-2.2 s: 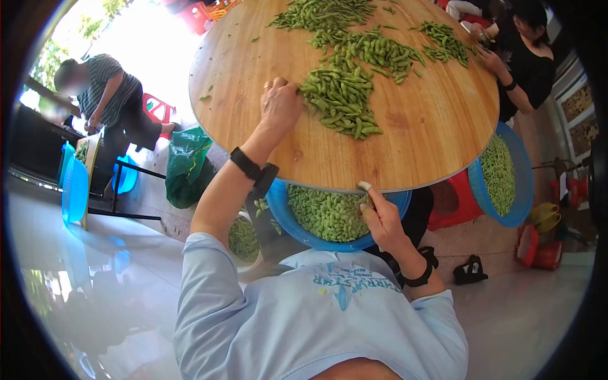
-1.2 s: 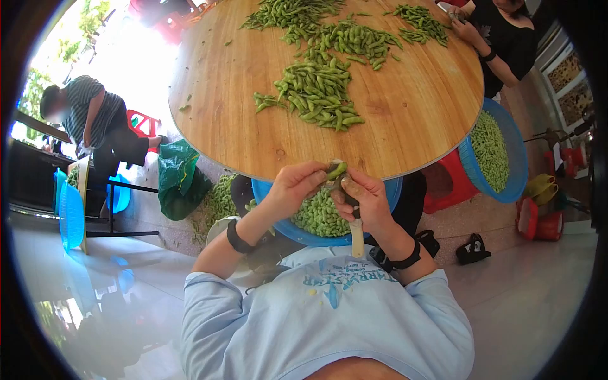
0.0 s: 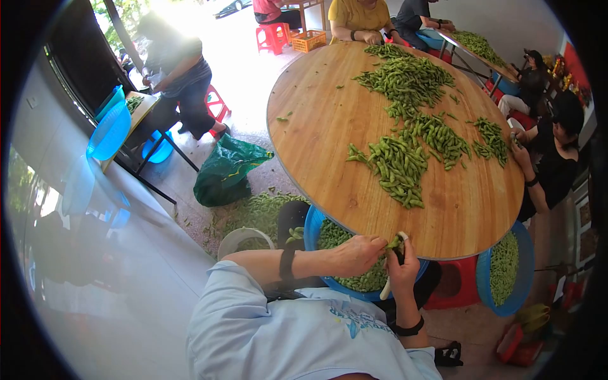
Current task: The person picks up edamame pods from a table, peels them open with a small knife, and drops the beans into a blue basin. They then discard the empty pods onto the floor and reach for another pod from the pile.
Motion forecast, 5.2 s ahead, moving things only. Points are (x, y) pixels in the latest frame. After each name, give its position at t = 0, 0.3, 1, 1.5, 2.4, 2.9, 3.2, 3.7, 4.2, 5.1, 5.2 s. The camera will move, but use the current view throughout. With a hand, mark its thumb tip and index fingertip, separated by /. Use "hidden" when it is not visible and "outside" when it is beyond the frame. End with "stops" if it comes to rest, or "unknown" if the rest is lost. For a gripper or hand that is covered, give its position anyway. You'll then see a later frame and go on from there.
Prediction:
small knife with cream handle: (389, 280) (393, 263) (387, 264) (384, 266) (384, 289) (380, 291) (387, 277) (389, 275) (395, 279) stops
green edamame pod: (394, 243) (390, 253) (379, 257) (379, 260) hidden hidden hidden hidden hidden hidden hidden
green edamame pod: hidden hidden hidden hidden (361, 159) (373, 190) (395, 221) (396, 224) (397, 232) stops
left hand: (379, 254)/(386, 244) (376, 265)/(374, 261) (369, 265)/(366, 262) (372, 263)/(374, 261) (354, 176)/(360, 170) (363, 190)/(363, 195) (386, 223)/(388, 227) (388, 230)/(388, 231) (385, 232)/(385, 231) (386, 238)/(390, 240) (388, 241)/(392, 239)
right hand: (389, 251)/(397, 236) (386, 259)/(392, 248) (385, 263)/(386, 253) (382, 267)/(383, 256) (379, 263)/(377, 259) (382, 259)/(375, 252) (397, 241)/(392, 227) (399, 241)/(394, 223) (402, 243)/(395, 233) (398, 244)/(395, 234) (397, 241)/(409, 226)

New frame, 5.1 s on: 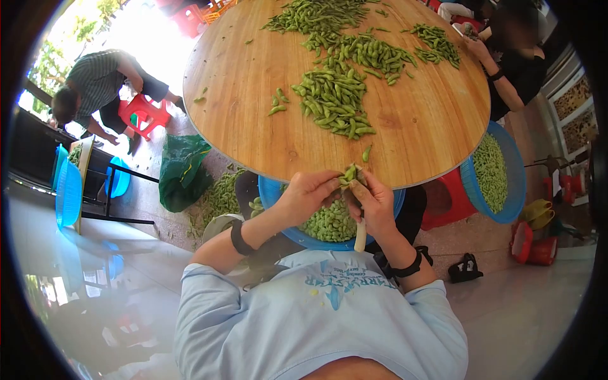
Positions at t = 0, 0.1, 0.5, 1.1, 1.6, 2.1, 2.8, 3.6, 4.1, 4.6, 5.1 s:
small knife with cream handle: (361, 224) (364, 222) (364, 194) (365, 229) (354, 203) (361, 235) (362, 235) (361, 209) (375, 222) (363, 226) (363, 229)
green edamame pod: (349, 175) (351, 176) (354, 187) (335, 178) (338, 187) (339, 191) (344, 195) (330, 204) hidden hidden hidden
green edamame pod: (277, 109) (277, 109) (277, 109) (277, 109) (277, 109) (277, 109) (277, 109) (277, 109) (277, 108) (349, 171) (351, 176)
left hand: (337, 184)/(344, 183) (339, 186)/(344, 182) (342, 204)/(347, 196) (333, 189)/(335, 179) (331, 194)/(333, 193) (332, 196)/(335, 193) (336, 195)/(340, 194) (320, 214)/(325, 206) (271, 114)/(273, 110) (340, 177)/(340, 180) (340, 180)/(336, 176)
right hand: (354, 186)/(346, 175) (350, 182)/(360, 161) (356, 186)/(361, 165) (347, 198)/(345, 189) (344, 203)/(346, 178) (353, 201)/(339, 180) (347, 206)/(340, 184) (349, 212)/(350, 201) (369, 193)/(361, 179) (359, 186)/(349, 164) (357, 191)/(345, 174)

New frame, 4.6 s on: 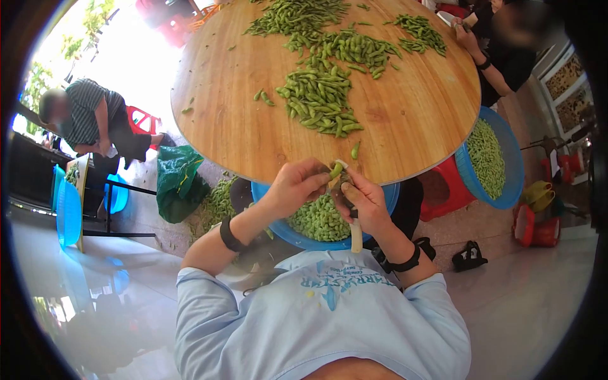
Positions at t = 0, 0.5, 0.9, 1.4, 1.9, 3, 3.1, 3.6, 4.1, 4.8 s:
small knife with cream handle: (355, 225) (356, 227) (360, 229) (354, 224) (356, 198) (389, 210) (390, 209) (367, 218) (351, 220) (352, 216)
green edamame pod: (355, 150) (355, 150) (355, 150) (355, 150) (355, 150) (355, 150) (356, 143) (352, 173) (331, 181) (335, 192)
green edamame pod: (336, 170) (338, 175) (340, 174) (339, 175) (342, 203) hidden hidden hidden hidden hidden
left hand: (327, 177)/(328, 180) (328, 180)/(325, 176) (328, 182)/(330, 182) (330, 185)/(332, 180) (330, 212)/(335, 205) (346, 162)/(360, 152) (346, 157)/(359, 146) (349, 179)/(351, 172) (322, 187)/(324, 183) (328, 192)/(329, 193)
right hand: (347, 184)/(336, 164) (346, 190)/(333, 173) (349, 186)/(337, 177) (344, 187)/(334, 176) (350, 199)/(349, 186) (382, 185)/(377, 172) (387, 181)/(380, 166) (360, 187)/(354, 162) (338, 194)/(330, 172) (334, 201)/(335, 183)

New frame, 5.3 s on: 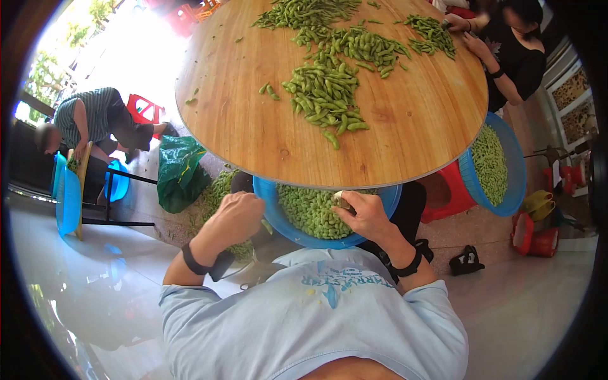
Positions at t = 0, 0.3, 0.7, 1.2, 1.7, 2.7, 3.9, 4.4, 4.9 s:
small knife with cream handle: (347, 206) (348, 207) (360, 222) (348, 230) (346, 237) (355, 229) (339, 204) (354, 218) (352, 226)
green edamame pod: (332, 139) (332, 139) (342, 157) (335, 173) (333, 189) (335, 182) hidden hidden hidden
green edamame pod: (273, 93) (273, 93) (273, 93) (273, 93) (273, 93) hidden (273, 93) (298, 121) (336, 172)
left hand: (254, 213)/(254, 211) (305, 159)/(316, 150) (333, 162)/(335, 162) (325, 178)/(331, 179) (319, 186)/(324, 187) (328, 188)/(329, 182) (275, 101)/(274, 95) (288, 133)/(289, 123) (326, 184)/(330, 175)
right hand: (340, 207)/(339, 196) (340, 207)/(336, 191) (358, 183)/(350, 162) (345, 190)/(331, 168) (340, 200)/(325, 186) (340, 200)/(336, 177) (328, 206)/(337, 196) (343, 192)/(335, 172) (352, 180)/(334, 169)

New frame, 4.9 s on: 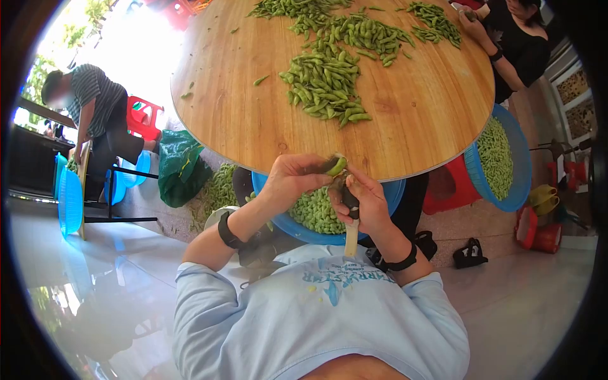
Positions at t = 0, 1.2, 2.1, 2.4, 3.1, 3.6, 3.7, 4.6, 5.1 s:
small knife with cream handle: (352, 225) (356, 228) (356, 192) (350, 195) (354, 200) (362, 223) (364, 221) (355, 225) (354, 226)
green edamame pod: (336, 166) (340, 172) (342, 179) (338, 192) (337, 197) hidden hidden hidden hidden
green edamame pod: (260, 81) (260, 81) (260, 81) (260, 81) (260, 81) (260, 81) (261, 79) (337, 174) (334, 178)
left hand: (325, 180)/(329, 170) (325, 181)/(325, 172) (333, 194)/(335, 189) (330, 203)/(328, 202) (327, 208)/(330, 192) (233, 113)/(248, 104) (244, 90)/(260, 82) (328, 180)/(332, 178) (323, 181)/(325, 176)
right hand: (353, 177)/(334, 164) (353, 177)/(340, 175) (343, 187)/(349, 164) (346, 196)/(343, 183) (350, 201)/(349, 189) (342, 187)/(335, 185) (346, 184)/(338, 186) (351, 181)/(334, 164) (343, 191)/(331, 170)

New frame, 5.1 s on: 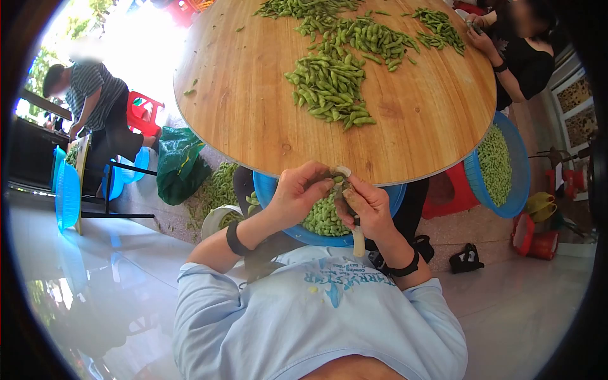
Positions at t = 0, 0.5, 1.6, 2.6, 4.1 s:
small knife with cream handle: (357, 229) (358, 202) (378, 203) (381, 201) (366, 213)
green edamame pod: hidden hidden hidden (293, 77) (350, 165)
left hand: (327, 184)/(330, 178) (338, 185)/(341, 186) (203, 99)/(196, 83) (287, 84)/(292, 75) (334, 164)/(339, 163)
right hand: (347, 194)/(336, 172) (346, 195)/(349, 179) (373, 182)/(371, 162) (374, 172)/(368, 155) (361, 170)/(346, 159)

